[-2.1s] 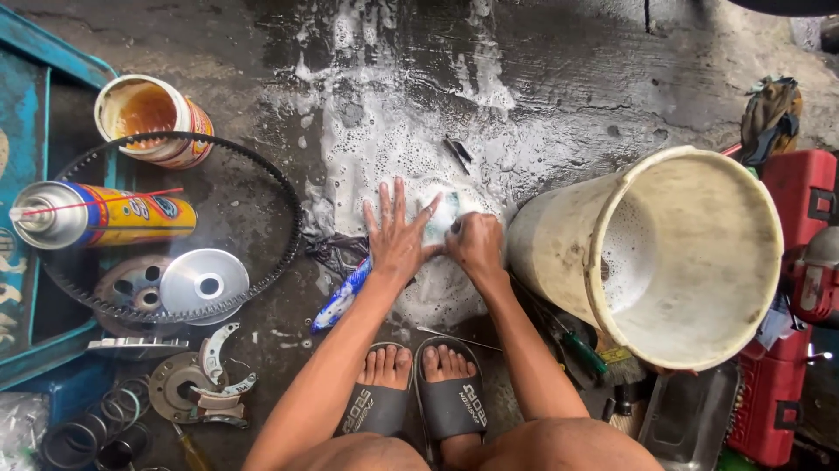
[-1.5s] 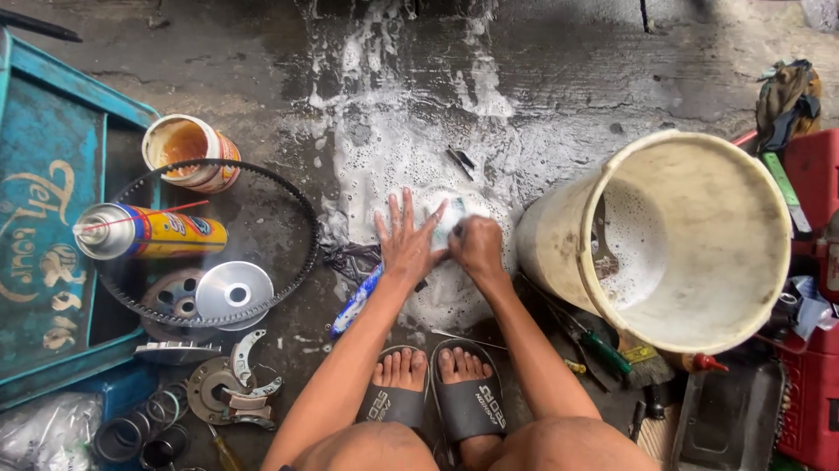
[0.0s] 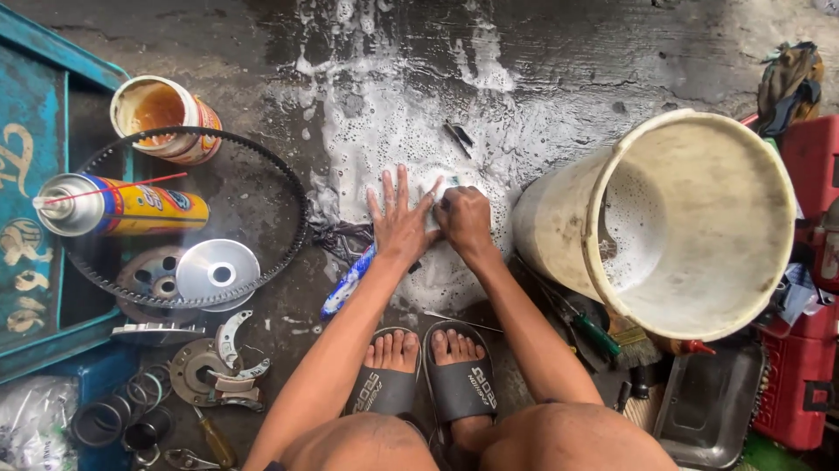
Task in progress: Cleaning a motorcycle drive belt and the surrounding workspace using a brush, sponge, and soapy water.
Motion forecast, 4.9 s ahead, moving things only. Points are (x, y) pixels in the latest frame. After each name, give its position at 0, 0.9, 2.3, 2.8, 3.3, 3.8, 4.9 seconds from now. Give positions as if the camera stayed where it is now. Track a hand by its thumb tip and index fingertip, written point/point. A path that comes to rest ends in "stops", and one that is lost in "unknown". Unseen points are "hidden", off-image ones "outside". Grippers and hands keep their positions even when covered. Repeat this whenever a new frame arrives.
left hand: (436, 232)/(441, 176) (434, 234)/(436, 179) (437, 239)/(432, 197) (441, 240)/(435, 196) (433, 236)/(434, 192) (427, 238)/(434, 186) (434, 242)/(428, 202)

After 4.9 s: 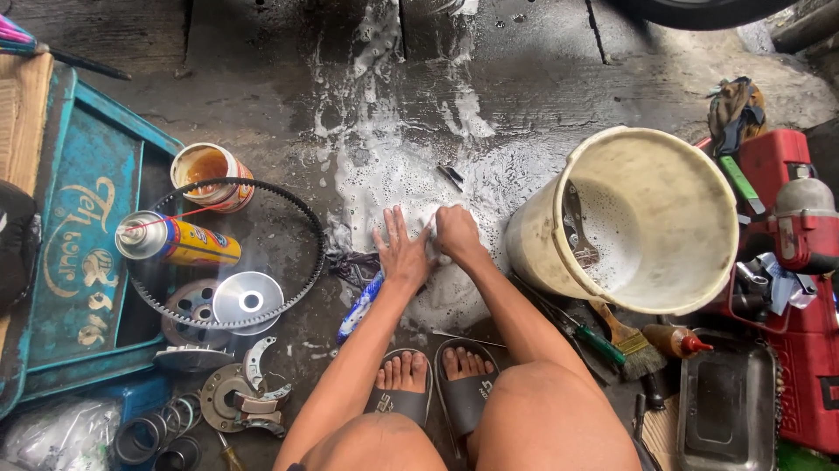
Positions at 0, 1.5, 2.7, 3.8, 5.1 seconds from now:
right hand: (442, 238)/(446, 234) (440, 249)/(446, 243) (440, 251)/(443, 251) (436, 240)/(441, 243) (440, 251)/(445, 248)

